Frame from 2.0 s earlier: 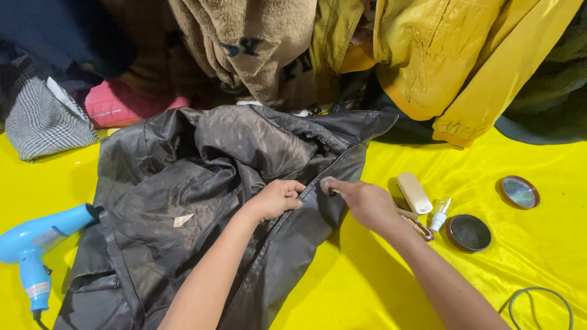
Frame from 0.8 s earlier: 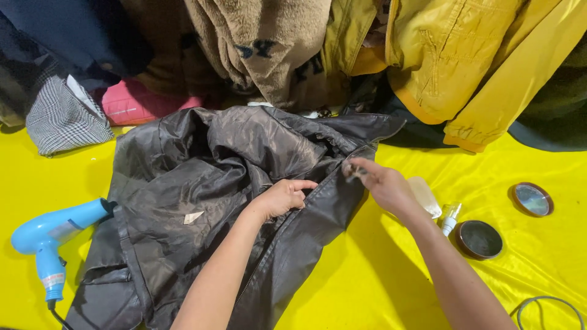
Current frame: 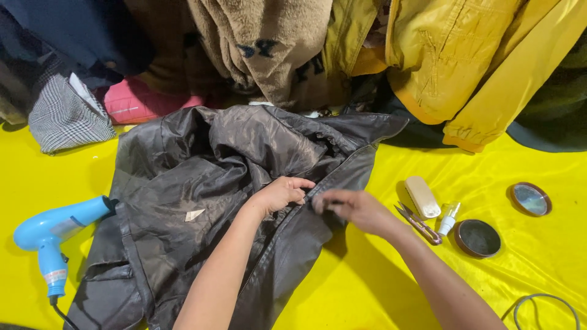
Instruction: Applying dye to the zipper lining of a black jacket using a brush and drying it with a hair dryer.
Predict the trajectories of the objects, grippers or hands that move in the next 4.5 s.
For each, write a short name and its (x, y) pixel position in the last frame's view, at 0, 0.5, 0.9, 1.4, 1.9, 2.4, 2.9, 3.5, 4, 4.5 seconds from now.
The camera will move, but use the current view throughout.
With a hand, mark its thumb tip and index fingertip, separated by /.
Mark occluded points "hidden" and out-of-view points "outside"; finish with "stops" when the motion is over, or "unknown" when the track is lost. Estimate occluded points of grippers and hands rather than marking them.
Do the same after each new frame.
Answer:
dauber on a wooden stick: (332, 206) (330, 223) (476, 211) (487, 244) (441, 207) (323, 207) (310, 230) (311, 224) (328, 214) (342, 196)
left hand: (300, 203)/(313, 189) (301, 199)/(313, 189) (309, 204)/(315, 191) (310, 203)/(315, 192) (307, 197)/(316, 195) (304, 196)/(311, 193) (304, 196)/(312, 192) (305, 198)/(313, 196) (294, 249)/(283, 232) (288, 256)/(292, 230)
right hand: (335, 211)/(318, 196) (336, 227)/(313, 216) (493, 220)/(475, 204) (503, 250)/(473, 239) (446, 221)/(431, 200) (335, 213)/(315, 198) (319, 231)/(298, 221) (319, 226)/(301, 215) (338, 217)/(322, 205) (351, 198)/(336, 188)

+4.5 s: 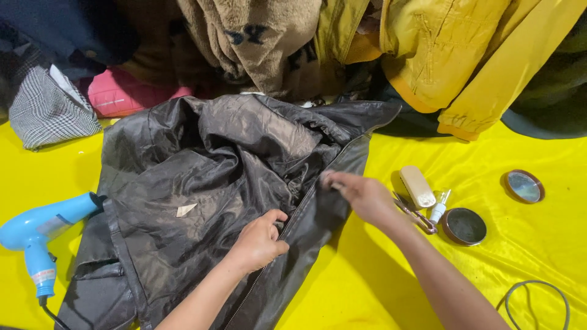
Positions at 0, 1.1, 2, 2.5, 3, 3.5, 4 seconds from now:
dauber on a wooden stick: (337, 185) (355, 168) (483, 232) (500, 215) (518, 230) stops
round tin of black dye: (463, 226) (463, 226) (467, 225) (483, 206) stops
small spray bottle: (439, 208) (439, 208) (439, 208) (439, 208) (435, 210) (390, 169) (360, 176)
left hand: (283, 247)/(286, 221) (284, 249)/(283, 222) (288, 250)/(286, 209) (286, 249)/(284, 214) (285, 249)/(284, 214) (281, 245)/(281, 231) (280, 247)/(280, 233)
right hand: (346, 188)/(330, 178) (362, 176)/(341, 154) (451, 244)/(472, 202) (467, 227)/(489, 181) (457, 208)/(433, 203) (384, 185)/(375, 147) (355, 183)/(347, 168)

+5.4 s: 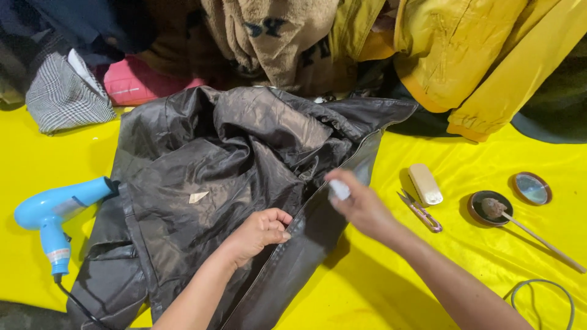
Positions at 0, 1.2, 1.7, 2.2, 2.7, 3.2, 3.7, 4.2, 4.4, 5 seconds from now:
small spray bottle: (339, 190) (311, 238) (372, 168) (443, 136) (474, 164) (463, 173) stops
beige wooden brush: (425, 184) (425, 184) (425, 184) (425, 184) (425, 184) (425, 184) (419, 181) (388, 147) (375, 140) (341, 188)
left hand: (289, 239)/(293, 224) (280, 240)/(290, 223) (283, 241)/(290, 225) (282, 242)/(291, 227) (280, 241)/(290, 228) (283, 241)/(292, 231) (291, 240)/(291, 234) (340, 174)/(349, 159) (323, 174)/(335, 165) (327, 179)/(329, 180)
right hand: (334, 202)/(328, 177) (305, 249)/(292, 232) (370, 180)/(363, 156) (428, 148)/(439, 120) (459, 159)/(467, 153) (468, 159)/(484, 144) (414, 194)/(418, 175) (386, 163)/(388, 142) (375, 158)/(373, 137) (350, 199)/(341, 179)

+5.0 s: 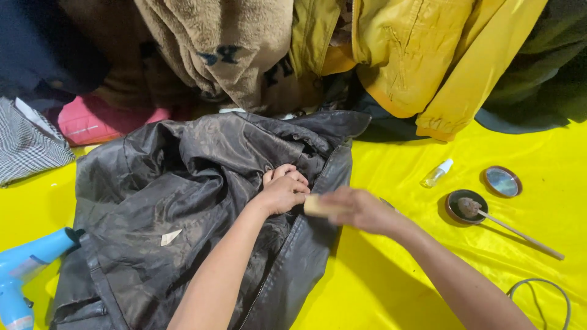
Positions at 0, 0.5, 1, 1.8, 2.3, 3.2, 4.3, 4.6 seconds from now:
beige wooden brush: (321, 206) (336, 172) (326, 209) (267, 313) (272, 294) (323, 213) (324, 214) (336, 186)
right hand: (332, 217)/(320, 198) (343, 187)/(340, 168) (328, 223)/(325, 203) outside/(267, 309) (286, 313)/(274, 295) (328, 226)/(322, 214) (332, 226)/(320, 211) (345, 199)/(336, 187)

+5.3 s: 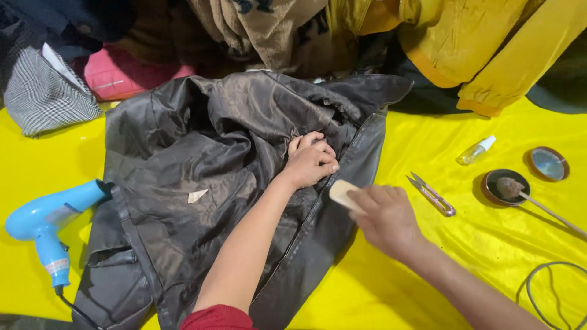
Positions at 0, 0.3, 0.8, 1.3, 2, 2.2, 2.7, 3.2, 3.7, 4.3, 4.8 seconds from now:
beige wooden brush: (348, 196) (305, 252) (413, 162) (455, 168) (462, 176) stops
thread snips: (433, 195) (433, 195) (433, 195) (433, 195) (381, 173) (363, 169) (363, 164) (372, 154) (378, 148) (381, 144) (385, 130)
left hand: (338, 167)/(336, 172) (338, 168)/(337, 172) (337, 167)/(336, 168) (336, 168)/(336, 167) (337, 178)/(345, 170) (338, 178)/(345, 171) (338, 176)/(344, 171) (341, 170)/(341, 162) (343, 161)/(342, 154) stops
right hand: (354, 213)/(350, 195) (314, 261)/(297, 259) (412, 178)/(416, 169) (426, 189)/(432, 176) (385, 185)/(382, 168) (365, 180)/(360, 162) (359, 174)/(357, 161) (363, 163)/(362, 149) (364, 156)/(366, 144) (367, 149)/(367, 139) (371, 136)/(374, 124)

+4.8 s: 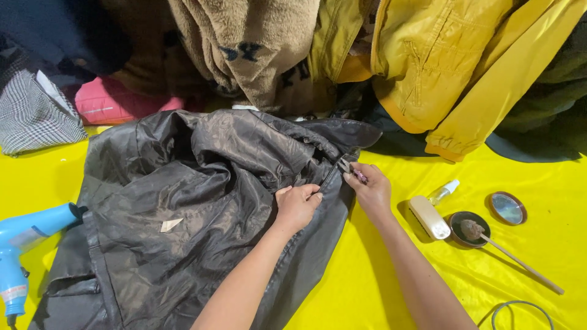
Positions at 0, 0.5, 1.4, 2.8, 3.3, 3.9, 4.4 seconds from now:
black leather jacket: (202, 211) (204, 211) (205, 212) (209, 217) (211, 218) (216, 222) (217, 221)
thread snips: (354, 171) (356, 169) (328, 216) (308, 233) (332, 220) (335, 233) (326, 258)
left hand: (321, 195)/(319, 190) (316, 205)/(315, 182) (293, 229)/(299, 225) (267, 280)/(254, 281) (264, 317)/(275, 299) (289, 321)/(297, 297) (289, 329)/(302, 296)
right hand: (347, 175)/(350, 163) (349, 172)/(352, 162) (321, 221)/(318, 208) (308, 240)/(300, 230) (331, 231)/(324, 219) (339, 243)/(330, 235) (331, 266)/(321, 259)

